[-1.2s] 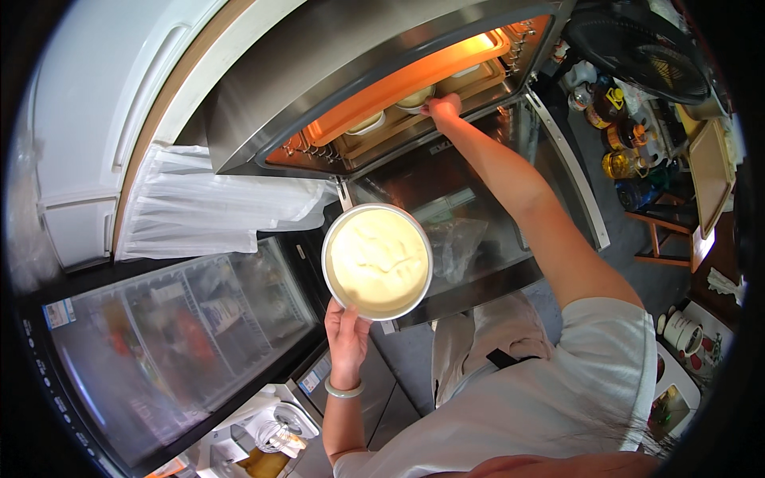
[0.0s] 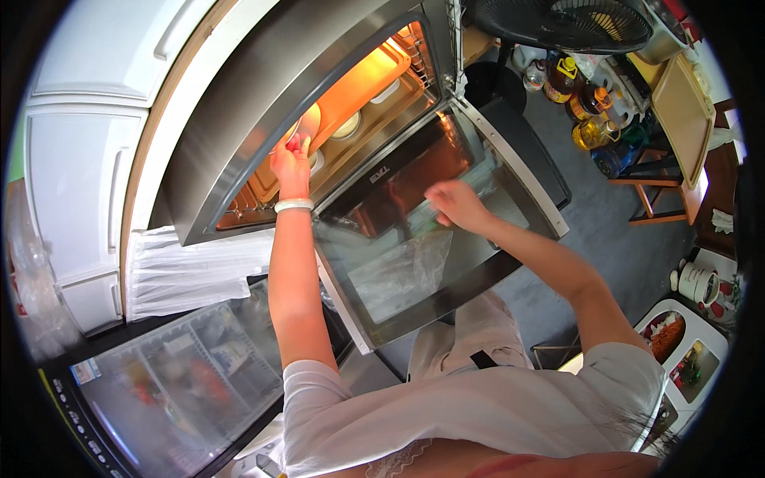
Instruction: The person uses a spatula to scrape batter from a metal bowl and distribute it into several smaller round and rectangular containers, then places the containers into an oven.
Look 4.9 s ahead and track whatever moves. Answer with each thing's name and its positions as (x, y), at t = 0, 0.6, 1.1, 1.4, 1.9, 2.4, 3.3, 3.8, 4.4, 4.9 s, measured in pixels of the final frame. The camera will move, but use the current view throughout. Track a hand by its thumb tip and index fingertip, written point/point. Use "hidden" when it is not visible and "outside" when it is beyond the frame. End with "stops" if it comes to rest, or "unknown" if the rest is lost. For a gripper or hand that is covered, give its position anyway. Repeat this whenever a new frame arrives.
round metal cake pan of batter: (304, 124) hidden hidden hidden hidden (259, 187) hidden hidden hidden hidden
glass oven door: (433, 227) (433, 227) (433, 227) (433, 227) (433, 227) (424, 227) (318, 203) (330, 266) stops
left hand: (281, 137)/(286, 133) (296, 207)/(306, 194) (308, 279)/(318, 267) (314, 292)/(323, 281) (309, 311)/(318, 300) (295, 375)/(301, 363) (320, 406)/(321, 395) (363, 427)/(361, 418) (441, 470)/(437, 464) (427, 472)/(433, 469)
right hand: (432, 195)/(430, 202) (362, 121)/(365, 125) (365, 126)/(366, 131) (355, 124)/(357, 125) (365, 171)/(369, 176) (476, 288)/(474, 273) (325, 109)/(336, 114) (428, 307)/(420, 302) (432, 381)/(433, 378) (406, 399)/(398, 398)

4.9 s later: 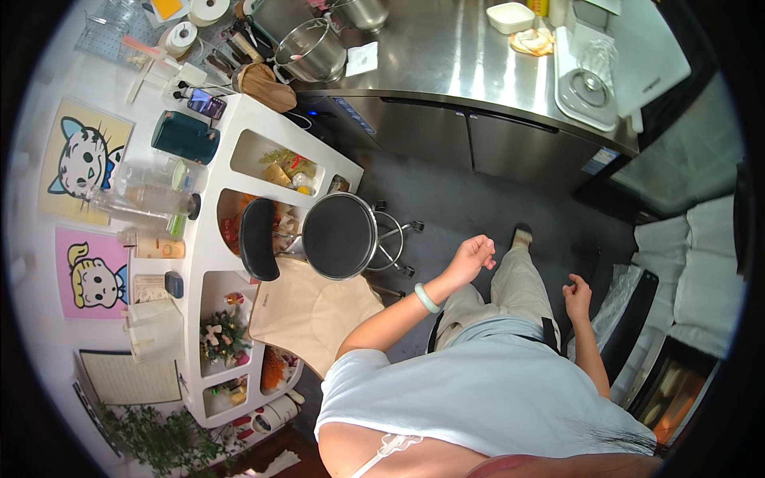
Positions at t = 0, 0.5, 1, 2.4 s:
white rectangular container: (510, 17) (510, 17) (513, 19) (513, 224)
left hand: (491, 240)/(490, 253) (466, 150)/(470, 151) (471, 149)/(470, 134) (495, 213)/(487, 200)
right hand: (565, 286)/(570, 276) (492, 72)/(490, 68) (496, 39)/(496, 35) (490, 284)/(495, 269)

